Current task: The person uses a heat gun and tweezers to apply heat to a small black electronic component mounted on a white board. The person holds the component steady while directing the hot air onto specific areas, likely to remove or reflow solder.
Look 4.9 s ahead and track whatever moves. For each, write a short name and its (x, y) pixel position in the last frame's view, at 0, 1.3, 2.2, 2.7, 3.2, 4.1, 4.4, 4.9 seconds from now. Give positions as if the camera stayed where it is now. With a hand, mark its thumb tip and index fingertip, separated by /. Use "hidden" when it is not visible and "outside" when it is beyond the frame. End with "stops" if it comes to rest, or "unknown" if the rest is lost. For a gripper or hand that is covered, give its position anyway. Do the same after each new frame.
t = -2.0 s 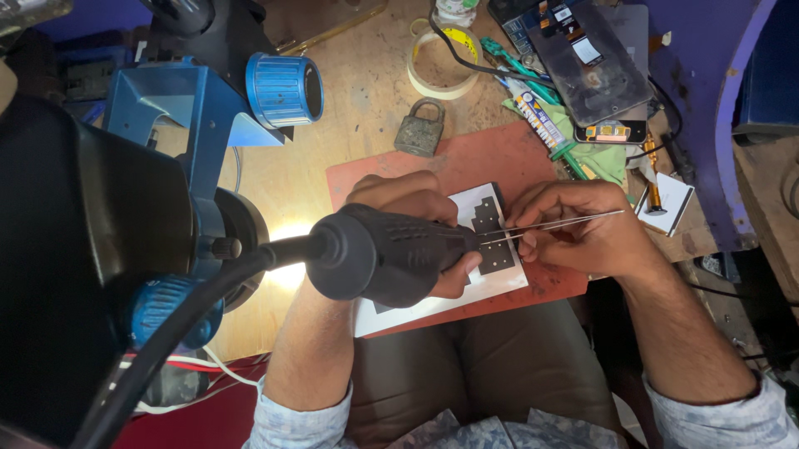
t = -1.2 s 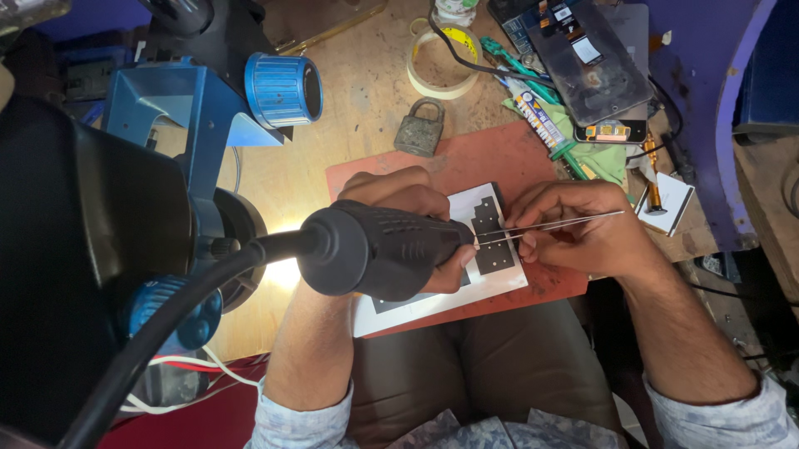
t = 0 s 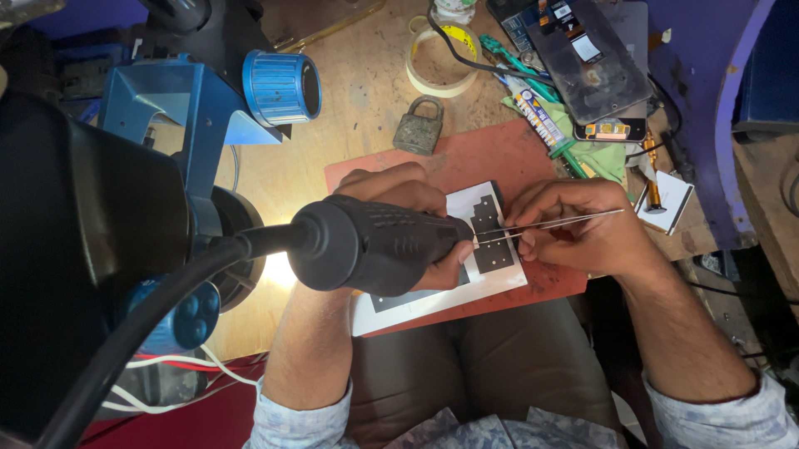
metal tweezers: (552, 223) (556, 225) (553, 227) (551, 225) (552, 225) (553, 225) (551, 225) (574, 212)
right hand: (526, 243)/(523, 228) (537, 246)/(529, 224) (530, 246)/(523, 229) (532, 245)/(523, 228) (532, 245)/(523, 226) (534, 245)/(525, 227) (537, 243)/(524, 226) (546, 231)/(543, 218)

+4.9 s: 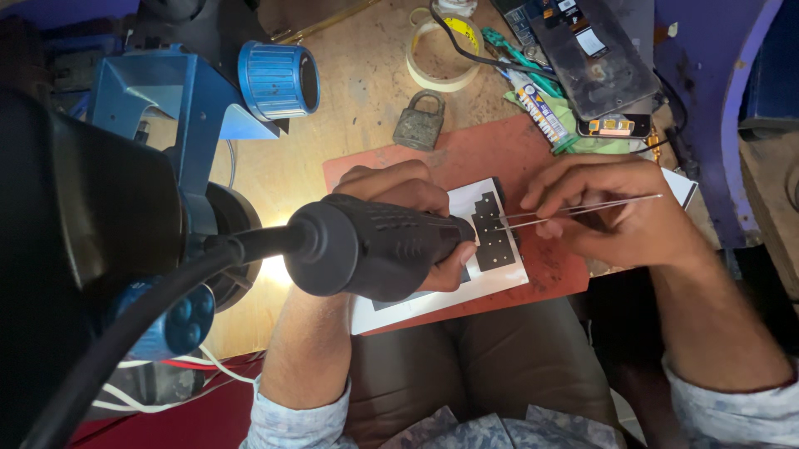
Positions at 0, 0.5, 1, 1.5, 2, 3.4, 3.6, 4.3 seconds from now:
metal tweezers: (578, 210) (559, 226) (556, 226) (553, 223) stops
right hand: (549, 229)/(547, 216) (544, 244)/(531, 234) (545, 245)/(530, 234) (541, 242)/(526, 228) (543, 240)/(525, 228) (539, 235)/(525, 226) stops

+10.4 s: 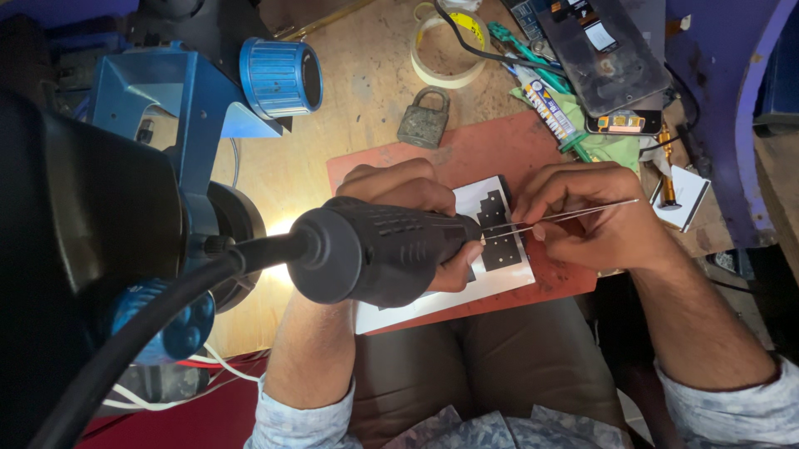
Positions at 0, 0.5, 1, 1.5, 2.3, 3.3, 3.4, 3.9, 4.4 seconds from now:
black heat gun: (380, 252) (380, 253) (381, 253) (378, 247) (347, 242) (342, 247) stops
left hand: (479, 252)/(447, 219) (479, 253)/(447, 220) (480, 257)/(447, 221) (471, 257)/(442, 222) (455, 250)/(402, 203) (441, 258)/(373, 191) (441, 258)/(378, 196) stops

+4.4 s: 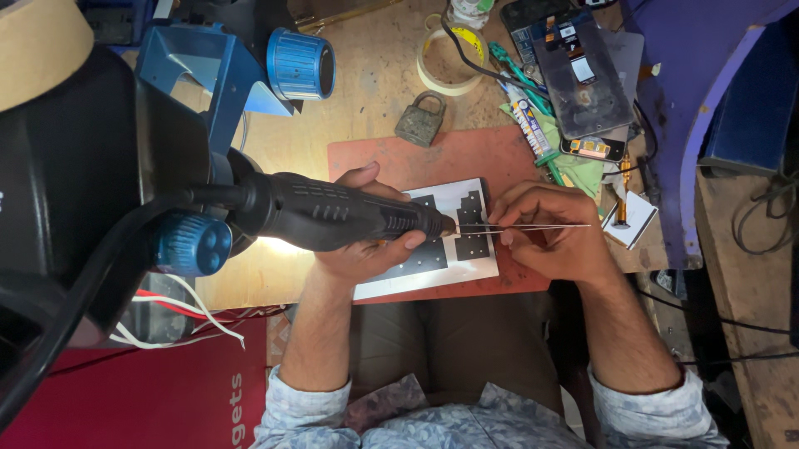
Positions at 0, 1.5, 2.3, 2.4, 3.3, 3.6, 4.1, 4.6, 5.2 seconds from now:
black heat gun: (337, 215) (338, 217) (341, 217) (341, 217) (345, 220) (349, 222) stops
left hand: (422, 235)/(373, 170) (423, 235)/(380, 176) (425, 237)/(391, 184) (425, 237)/(386, 180) (427, 236)/(392, 183) (428, 240)/(394, 187) (427, 244)/(396, 186) (427, 245)/(399, 192) (426, 243)/(392, 188)

